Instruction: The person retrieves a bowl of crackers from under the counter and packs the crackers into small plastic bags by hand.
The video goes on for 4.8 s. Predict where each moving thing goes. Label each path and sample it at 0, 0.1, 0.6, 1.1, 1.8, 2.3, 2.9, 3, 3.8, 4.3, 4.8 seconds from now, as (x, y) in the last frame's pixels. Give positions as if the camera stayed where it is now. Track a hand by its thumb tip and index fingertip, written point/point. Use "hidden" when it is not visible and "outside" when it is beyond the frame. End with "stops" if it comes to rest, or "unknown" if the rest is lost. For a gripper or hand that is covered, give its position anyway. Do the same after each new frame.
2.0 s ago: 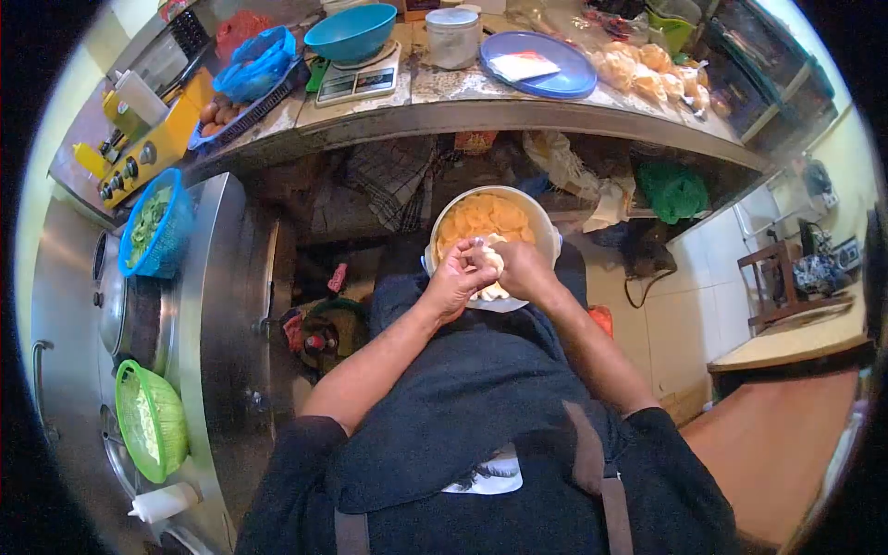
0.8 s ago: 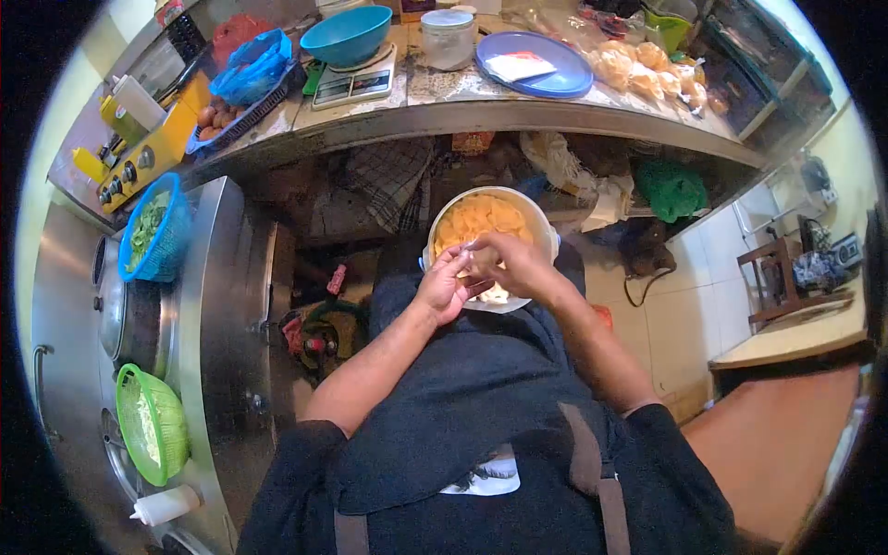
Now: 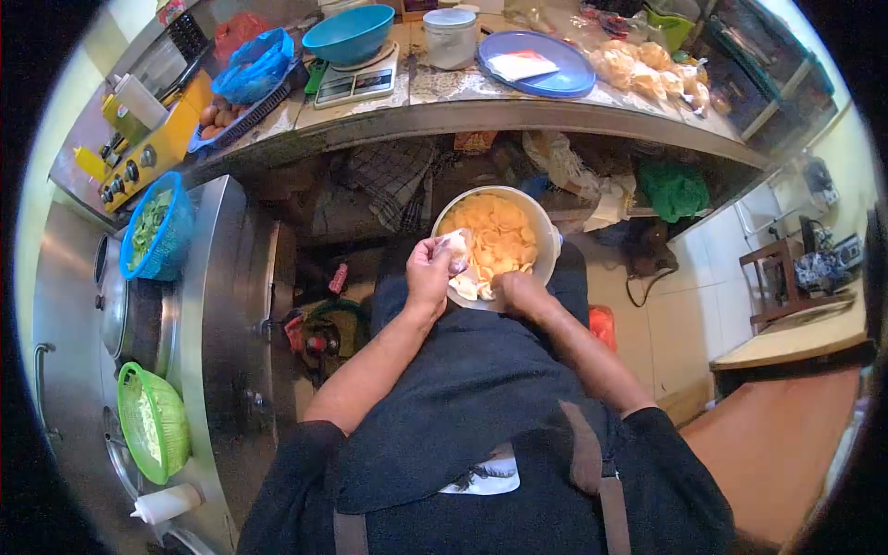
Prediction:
small clear plastic bag: (454, 250) (454, 253) (461, 267) (458, 269) (469, 273) (476, 284) (476, 273) (476, 270) (451, 261) (467, 267) (477, 267)
pale orange crackers: hidden hidden hidden hidden hidden hidden hidden hidden hidden (515, 250) (495, 259)
left hand: (452, 246)/(447, 244) (454, 247)/(449, 246) (470, 261)/(462, 260) (458, 257)/(448, 258) (475, 263)/(467, 265) (474, 266)/(464, 270) (467, 256)/(472, 256) (464, 254)/(474, 254) (438, 250)/(434, 251) (452, 254)/(451, 257) (473, 263)/(473, 262)
right hand: (500, 297)/(495, 287) (502, 281)/(500, 274) (483, 269)/(480, 255) (499, 274)/(501, 266) (484, 283)/(483, 258) (507, 282)/(505, 274) (508, 256)/(509, 252) (497, 264)/(499, 259) (514, 257)/(510, 251) (517, 257)/(515, 244) (504, 260)/(505, 247)

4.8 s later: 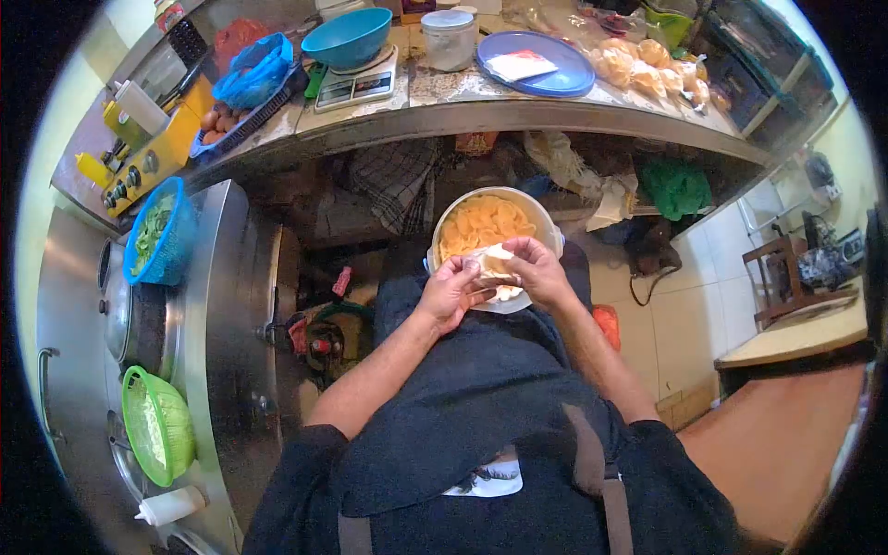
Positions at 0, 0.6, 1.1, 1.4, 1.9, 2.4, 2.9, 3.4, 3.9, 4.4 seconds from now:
small clear plastic bag: (479, 268) (480, 274) (476, 269) (478, 270) (477, 267) (478, 271) (478, 280) (466, 296) (466, 291) (444, 259)
pale orange crackers: (497, 259) (490, 262) (508, 239) (487, 231) (520, 242) (493, 259) (485, 272) hidden hidden hidden
left hand: (475, 264)/(475, 263) (472, 261)/(471, 259) (463, 259)/(465, 255) (463, 258)/(467, 253) (466, 259)/(463, 251) (472, 269)/(465, 256) (476, 271)/(479, 268) (474, 294)/(467, 284) (456, 297)/(454, 287) (421, 242)/(427, 242)
right hand: (506, 261)/(507, 248) (498, 263)/(496, 253) (510, 245)/(509, 236) (489, 236)/(492, 225) (523, 246)/(525, 236) (501, 260)/(505, 260) (486, 284)/(485, 260) (480, 245)/(473, 227) (468, 241)/(469, 234) (664, 453)/(650, 452)

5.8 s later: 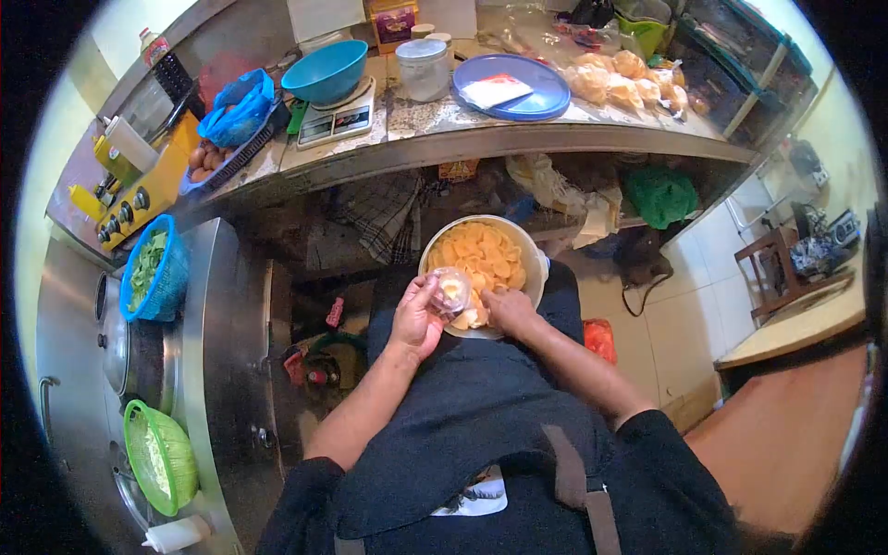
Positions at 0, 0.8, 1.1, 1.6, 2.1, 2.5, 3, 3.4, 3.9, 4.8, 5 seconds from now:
small clear plastic bag: (450, 290) (454, 290) (462, 293) (459, 289) (467, 307) (463, 315) (452, 318) (447, 311) (440, 306) (456, 300) (454, 300)
pale orange crackers: hidden (498, 274) (489, 275) (485, 276) (481, 302) hidden hidden hidden hidden hidden hidden
left hand: (431, 282)/(436, 278) (442, 287)/(444, 277) (452, 290)/(452, 278) (453, 290)/(450, 277) (466, 306)/(466, 290) (473, 322)/(470, 303) (436, 304)/(437, 305) (434, 298)/(435, 297) (441, 309)/(428, 288) (458, 311)/(447, 282) (459, 312)/(447, 283)
right hand: (490, 314)/(488, 301) (494, 282)/(501, 260) (487, 281)/(497, 255) (478, 286)/(482, 258) (478, 310)/(478, 287) (475, 325)/(476, 313) (489, 322)/(486, 308) (492, 313)/(488, 302) (493, 293)/(491, 281) (471, 301)/(469, 286) (472, 303)/(469, 287)

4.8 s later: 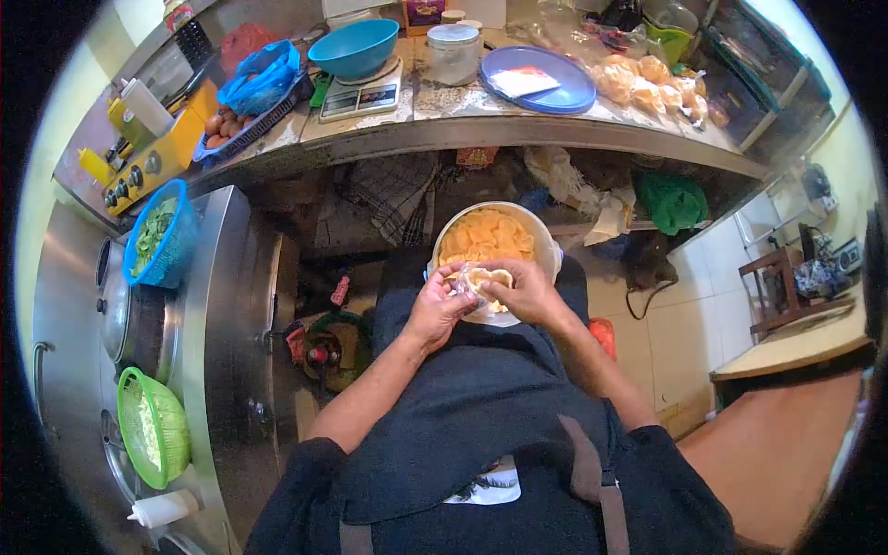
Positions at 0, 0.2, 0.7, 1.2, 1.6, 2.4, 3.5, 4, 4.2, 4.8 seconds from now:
small clear plastic bag: (470, 283) (469, 283) (474, 284) (473, 282) (470, 281) (479, 295) (462, 309) (468, 290) (471, 279) (470, 300)
pale orange crackers: (498, 279) (498, 279) (508, 270) (501, 272) (482, 247) hidden hidden hidden hidden hidden
left hand: (473, 294)/(463, 265) (474, 295)/(463, 266) (475, 296)/(462, 266) (475, 295)/(463, 262) (471, 293)/(459, 261) (469, 285)/(469, 271) (467, 280)/(465, 255) (457, 253)/(456, 224) (445, 252)/(441, 202) (503, 325)/(508, 292)
right hand: (486, 285)/(485, 270) (488, 287)/(485, 271) (502, 278)/(499, 258) (494, 279)/(491, 265) (489, 252)/(487, 242) (621, 497)/(623, 486) (494, 301)/(495, 290) (493, 305)/(486, 285) (481, 291)/(483, 275) (465, 271)/(473, 259)

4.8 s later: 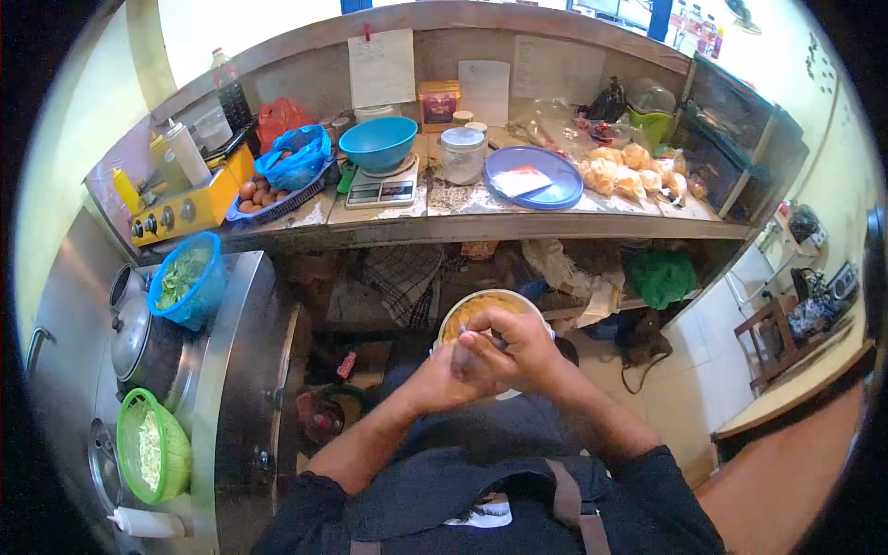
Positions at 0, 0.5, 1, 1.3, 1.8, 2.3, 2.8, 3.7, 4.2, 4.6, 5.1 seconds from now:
small clear plastic bag: (472, 364) (482, 379) (476, 353) (474, 346) (482, 365) (476, 347) (469, 348) (465, 333) (450, 330) (458, 315) (452, 309)
left hand: (498, 385)/(502, 359) (494, 385)/(501, 375) (461, 389)/(472, 348) (462, 398)/(468, 306) (506, 367)/(512, 359) (489, 339)/(506, 343) (475, 315)/(496, 341) (446, 318)/(456, 334) (490, 360)/(493, 332) (464, 342)/(474, 316) (461, 330)/(462, 312)
right hand: (468, 340)/(474, 331) (482, 346)/(486, 317) (492, 339)/(499, 328) (486, 323)/(487, 310) (482, 335)/(488, 323) (512, 311)/(526, 281) (514, 289)/(519, 292) (503, 341)/(505, 335) (476, 357)/(474, 346) (473, 353)/(466, 345) (481, 331)/(481, 326)

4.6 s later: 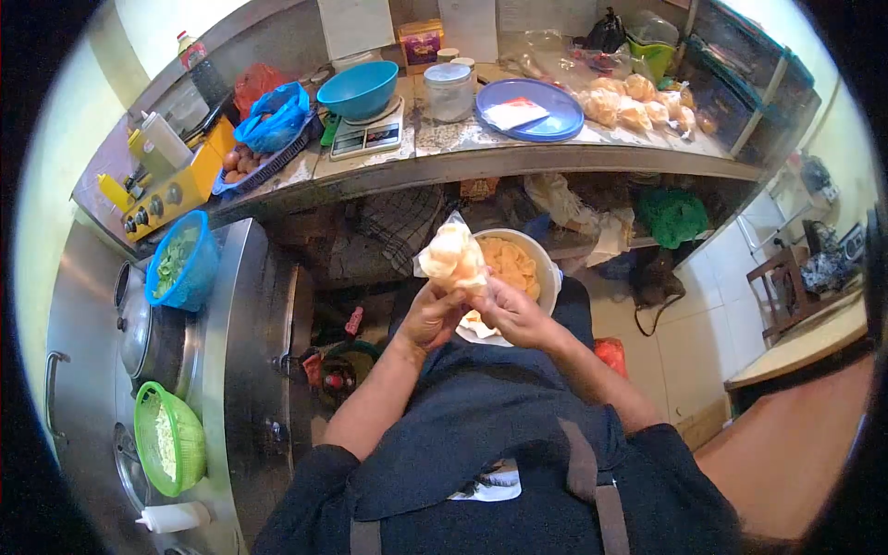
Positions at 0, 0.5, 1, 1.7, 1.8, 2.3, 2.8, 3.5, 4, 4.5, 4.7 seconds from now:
small clear plastic bag: (454, 259) (447, 253) (450, 247) (460, 242) (460, 242) (455, 247) (457, 249) (455, 254) (459, 256) (457, 264) (456, 264)
left hand: (461, 288)/(471, 259) (459, 275)/(458, 256) (458, 276)/(457, 255) (457, 277)/(450, 252) (460, 280)/(453, 252) (461, 277)/(467, 266) (462, 280)/(470, 273) (469, 287)/(469, 265) (469, 287)/(463, 260) (475, 300)/(463, 266) (473, 299)/(460, 266)
right hand: (472, 300)/(465, 291) (480, 275)/(480, 269) (474, 278)/(476, 278) (469, 286)/(465, 283) (472, 280)/(465, 280) (473, 283)/(472, 277) (481, 271)/(479, 274) (480, 274)/(479, 271) (479, 277)/(479, 272) stops

